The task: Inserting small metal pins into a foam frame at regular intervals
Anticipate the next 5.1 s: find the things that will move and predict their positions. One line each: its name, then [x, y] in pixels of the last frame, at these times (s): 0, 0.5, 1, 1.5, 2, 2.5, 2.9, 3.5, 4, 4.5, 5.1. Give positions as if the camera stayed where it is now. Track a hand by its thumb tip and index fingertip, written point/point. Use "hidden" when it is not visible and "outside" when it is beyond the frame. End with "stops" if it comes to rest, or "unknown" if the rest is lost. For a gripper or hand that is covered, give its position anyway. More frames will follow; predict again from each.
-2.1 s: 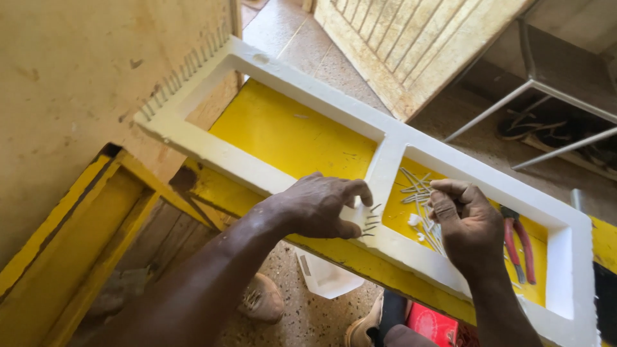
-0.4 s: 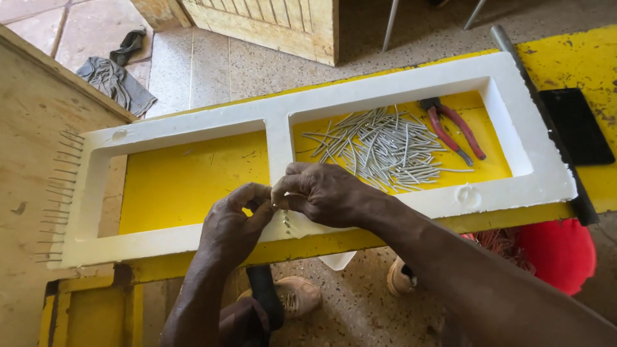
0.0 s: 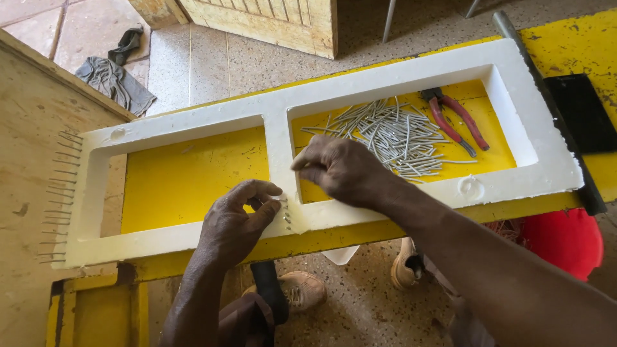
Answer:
left hand: [273, 208]/[279, 193] [278, 201]/[284, 193] [272, 193]/[280, 177] [280, 180]/[281, 155] [283, 181]/[278, 153] [283, 179]/[280, 153] [280, 178]/[281, 153] [269, 177]/[278, 152] stops
right hand: [300, 175]/[296, 177] [322, 149]/[317, 152] [360, 135]/[357, 132] [335, 165]/[339, 169] [379, 119]/[393, 101] [355, 153]/[360, 131] [418, 111]/[409, 109] [406, 116]/[397, 111] [412, 140]/[411, 140] [430, 129]/[420, 128] [425, 136]/[419, 134]

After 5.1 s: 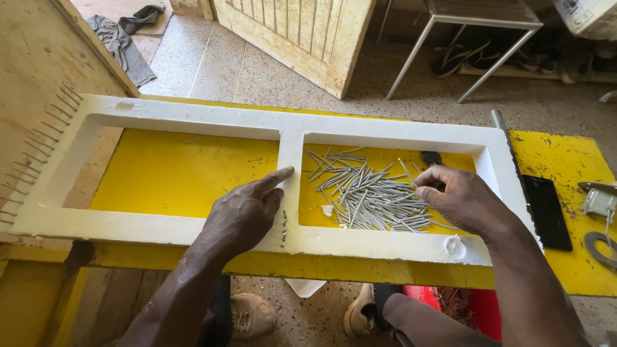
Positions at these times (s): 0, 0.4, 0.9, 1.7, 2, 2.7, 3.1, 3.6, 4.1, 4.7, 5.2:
small metal pin: hidden hidden hidden [322, 188] [293, 200] [282, 206] [281, 205] [283, 206] stops
left hand: [274, 193]/[286, 172] [274, 193]/[285, 174] [272, 192]/[285, 172] [278, 196]/[289, 186] [276, 200]/[287, 186] [278, 204]/[284, 187] [279, 202]/[283, 186] [281, 205]/[284, 186] [281, 200]/[287, 184] stops
right hand: [424, 195]/[418, 191] [406, 206]/[400, 200] [395, 203]/[388, 193] [339, 196]/[336, 194] [299, 204]/[292, 204] [288, 195]/[279, 191] [286, 199]/[278, 193] [285, 201]/[283, 197] [286, 206]/[288, 204] [288, 208]/[287, 207] [293, 207]/[289, 205]

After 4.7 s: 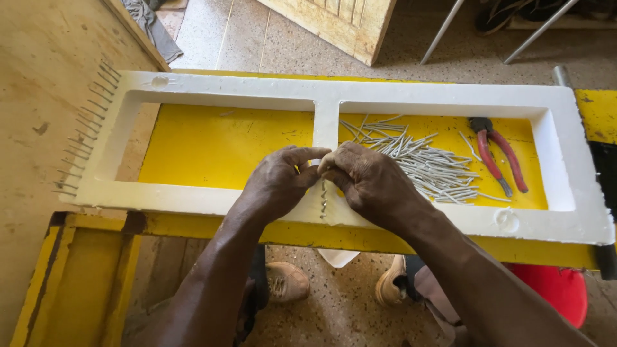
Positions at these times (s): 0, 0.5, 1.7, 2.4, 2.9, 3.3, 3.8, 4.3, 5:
left hand: [319, 173]/[326, 154] [317, 171]/[325, 155] [316, 176]/[326, 155] [318, 173]/[325, 155] [330, 124]/[311, 120] stops

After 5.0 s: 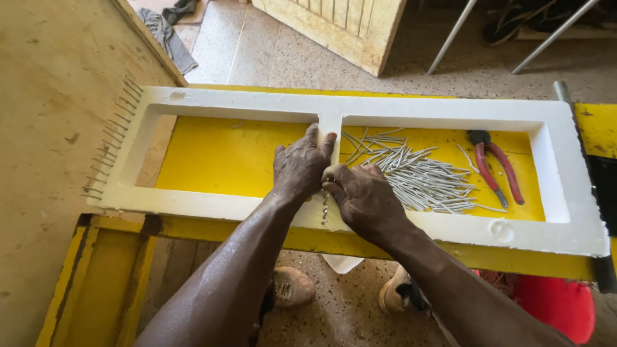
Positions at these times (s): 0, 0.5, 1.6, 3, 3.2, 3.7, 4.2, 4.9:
small metal pin: [325, 198] [325, 198] [325, 198] [338, 166] [335, 165] [324, 175] [325, 178] [327, 180]
left hand: [334, 134]/[318, 131] [330, 131]/[311, 132] [310, 186]/[316, 183] [315, 187]/[320, 180] [316, 183]/[322, 172] stops
right hand: [323, 186]/[327, 180] [336, 187]/[332, 181] [335, 195]/[337, 195] [349, 159]/[341, 158] [339, 160]/[338, 154] [328, 167]/[326, 165] stops

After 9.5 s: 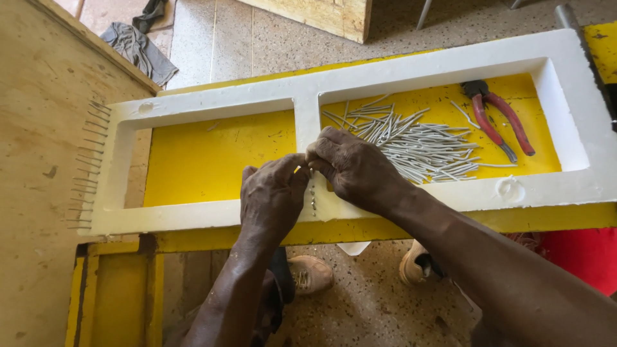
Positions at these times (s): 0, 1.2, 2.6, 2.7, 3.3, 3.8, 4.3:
small metal pin: [312, 192] [312, 192] [312, 192] [312, 192] [312, 192] [312, 192] [313, 173]
left hand: [306, 168]/[308, 164] [300, 169]/[300, 162] [301, 170]/[307, 165] [302, 169]/[307, 163] [291, 160]/[297, 150] stops
right hand: [307, 165]/[313, 163] [313, 164]/[314, 163] [311, 163]/[311, 160] [310, 164]/[308, 159] [330, 135]/[333, 125] [319, 185]/[304, 176] [328, 164]/[322, 158]

